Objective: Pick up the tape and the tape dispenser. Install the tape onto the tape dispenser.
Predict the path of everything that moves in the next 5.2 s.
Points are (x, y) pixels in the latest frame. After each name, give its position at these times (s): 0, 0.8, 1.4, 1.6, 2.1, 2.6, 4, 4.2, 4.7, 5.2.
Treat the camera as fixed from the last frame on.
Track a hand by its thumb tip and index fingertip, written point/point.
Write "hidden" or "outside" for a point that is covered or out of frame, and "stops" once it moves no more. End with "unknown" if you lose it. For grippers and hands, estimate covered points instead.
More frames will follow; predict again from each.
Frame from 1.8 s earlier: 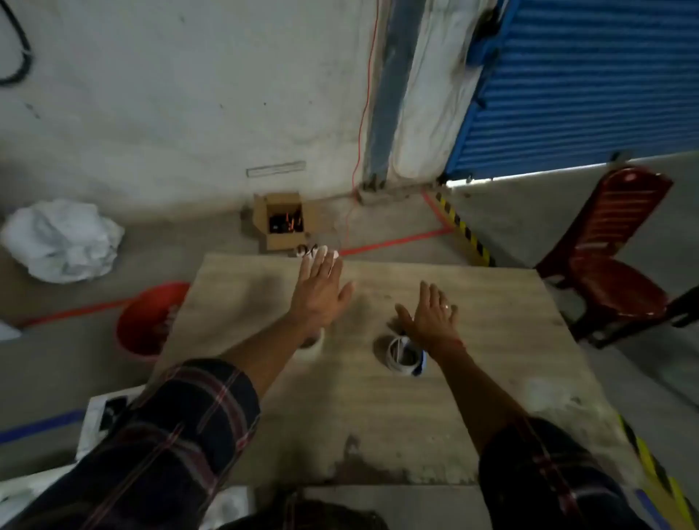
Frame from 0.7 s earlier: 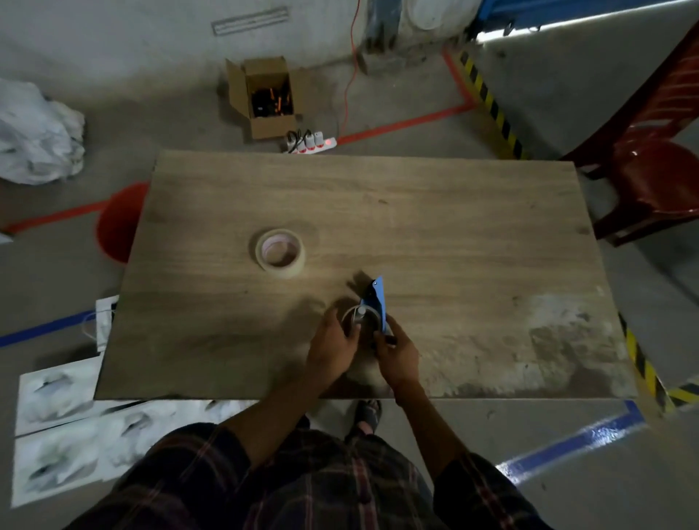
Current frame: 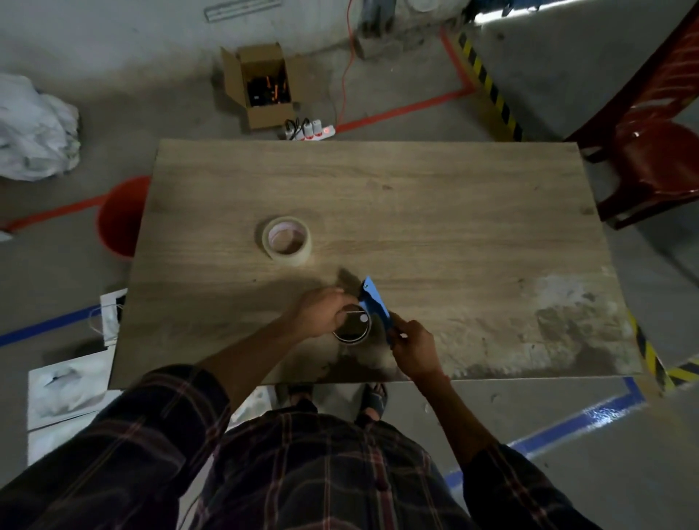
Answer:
blue tape dispenser: (372, 307) (391, 307) (396, 306) (394, 301) (392, 275) (387, 281) stops
roll of clear packing tape: (286, 240) (286, 240) (286, 240) (286, 240) (290, 237) (297, 228) (345, 275) (349, 281) (350, 286) (352, 290)
empty cardboard tape core: (352, 323) (349, 288) (300, 294) stops
left hand: (346, 311)/(357, 300) (374, 302)/(339, 269) (355, 303)/(334, 266) (360, 284)/(352, 264) (309, 255)/(296, 234) (317, 250)/(311, 248) (369, 309)/(353, 279) (371, 312)/(360, 274) (375, 320)/(362, 292) (367, 319)/(358, 290)
right hand: (393, 332)/(390, 314) (396, 337)/(398, 338) (409, 336)/(411, 339) (410, 331)/(413, 334) (410, 310)/(415, 309) (409, 296)/(423, 290) (379, 272)/(378, 263) (380, 274)/(384, 270) (384, 274)/(386, 271) (391, 280)/(391, 275)

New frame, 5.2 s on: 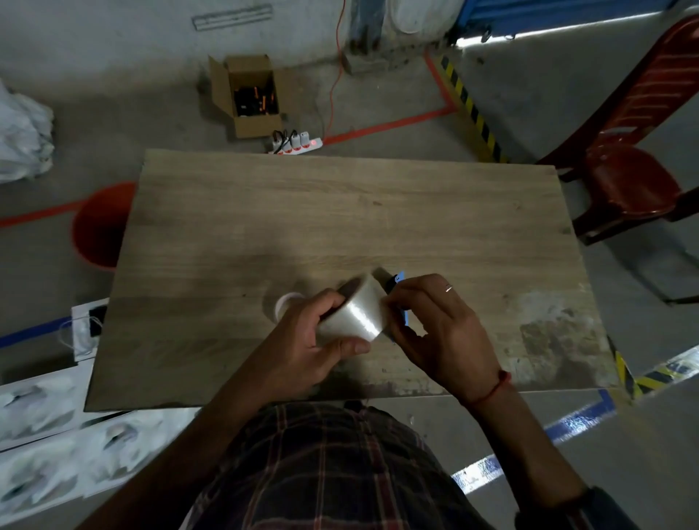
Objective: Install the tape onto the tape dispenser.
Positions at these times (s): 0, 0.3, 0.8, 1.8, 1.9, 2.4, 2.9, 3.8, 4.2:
roll of clear packing tape: (354, 311) (355, 314) (348, 317) (349, 333) (343, 337) (333, 354) (337, 383) (374, 311) (350, 324)
left hand: (371, 342)/(359, 311) (366, 348)/(355, 320) (363, 352)/(350, 318) (338, 345)/(341, 303) (342, 338)/(340, 295) (337, 312)/(347, 301) (340, 340)/(349, 348) (370, 300)/(368, 303) (375, 306)/(358, 312)
right hand: (393, 302)/(392, 297) (401, 289)/(399, 293) (385, 302)/(385, 297) (430, 291)/(419, 298) (429, 292)/(417, 298) (420, 364)/(424, 275) (365, 312)/(364, 318) (394, 252)/(404, 255) (415, 257)/(423, 261)

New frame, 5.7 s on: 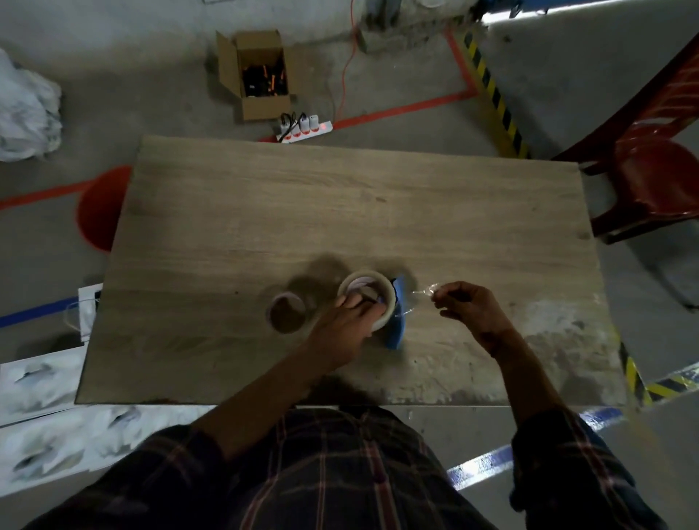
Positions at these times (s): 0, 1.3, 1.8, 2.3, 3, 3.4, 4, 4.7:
blue tape dispenser: (396, 314) (396, 314) (396, 314) (389, 315) (391, 317) (391, 318) (376, 333) (373, 343)
roll of clear packing tape: (366, 299) (362, 301) (361, 298) (360, 295) (364, 301) (363, 305) (354, 303) (357, 311)
left hand: (367, 337)/(380, 308) (370, 341)/(371, 308) (372, 328)/(370, 304) (370, 318)/(374, 289) (374, 328)/(375, 303) (377, 331)/(368, 317) (346, 336)/(353, 323) (347, 342)/(355, 329)
right hand: (441, 300)/(436, 297) (434, 287)/(431, 283) (434, 281)/(429, 278) (432, 287)/(431, 285) (432, 291)/(431, 289) (428, 295)/(427, 290) (403, 288)/(399, 289) (419, 320)/(414, 318)

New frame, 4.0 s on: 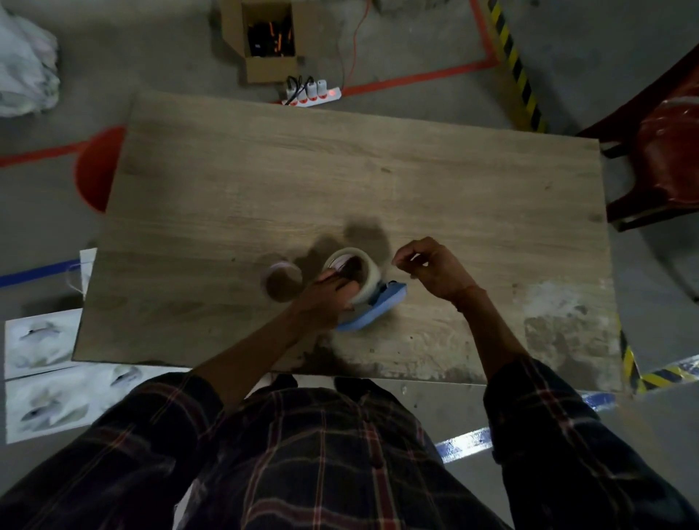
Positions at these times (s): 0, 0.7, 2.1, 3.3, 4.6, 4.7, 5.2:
blue tape dispenser: (374, 307) (369, 317) (384, 315) (387, 314) stops
roll of clear packing tape: (352, 275) (355, 284) (351, 283) (350, 298) (351, 299) (353, 298) (355, 292)
left hand: (342, 308)/(350, 295) (343, 314)/(352, 302) (355, 315)/(361, 304) (361, 330)/(370, 308) (364, 331)/(365, 319) (368, 330)/(368, 317) (356, 327)/(367, 306)
right hand: (403, 262)/(398, 263) (418, 296)/(412, 293) (410, 283)/(407, 282) (413, 293)/(404, 289) (414, 299)/(404, 290) (415, 299)/(405, 289) (412, 286)/(404, 284)

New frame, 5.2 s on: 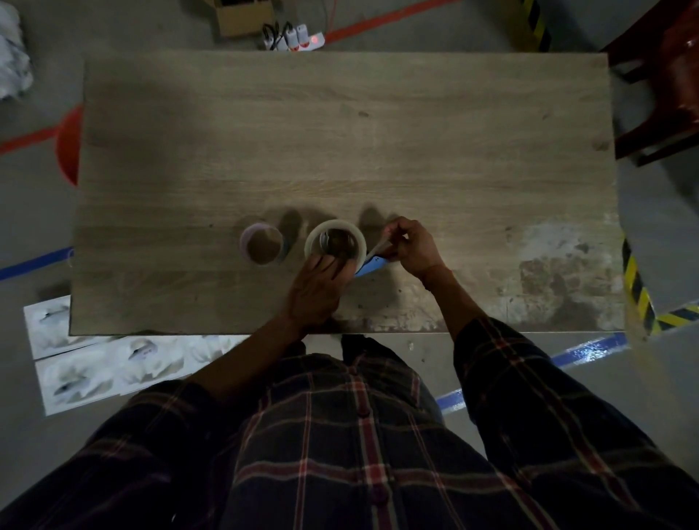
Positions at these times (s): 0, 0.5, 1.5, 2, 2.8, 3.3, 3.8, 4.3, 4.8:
left hand: (338, 284)/(348, 261) (345, 273)/(346, 260) (334, 283)/(338, 265) (328, 284)/(337, 254) (331, 288)/(343, 247) (334, 275)/(342, 260) (338, 271)/(343, 258) (353, 265)/(340, 261) (349, 267)/(343, 263)
right hand: (396, 237)/(386, 236) (403, 245)/(393, 239) (396, 238)/(385, 236) (388, 244)/(388, 222) (396, 254)/(393, 253) (387, 237)/(380, 234) (385, 238)/(375, 236) (383, 233)/(371, 229) (379, 225)/(368, 225)

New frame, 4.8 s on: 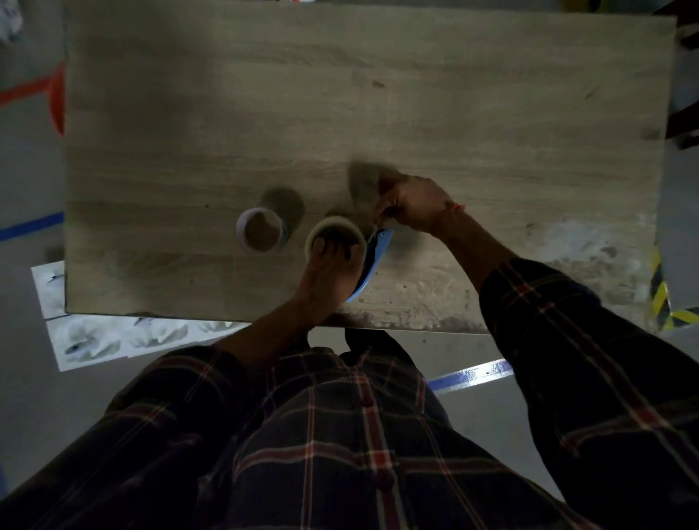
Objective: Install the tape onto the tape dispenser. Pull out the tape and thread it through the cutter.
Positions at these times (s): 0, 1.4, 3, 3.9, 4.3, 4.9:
blue tape dispenser: (372, 257) (373, 251) (326, 263) (221, 289) (227, 301) (236, 321)
roll of clear packing tape: (335, 245) (333, 243) hidden (238, 384) (229, 407) (212, 449)
left hand: (351, 260)/(345, 255) (389, 263)/(345, 206) (336, 265)/(333, 261) (200, 334)/(270, 291) unknown
right hand: (386, 217)/(375, 216) (398, 231)/(384, 229) (336, 244)/(336, 246) (300, 334)/(269, 305) (278, 336)/(315, 332) (221, 365)/(236, 353)

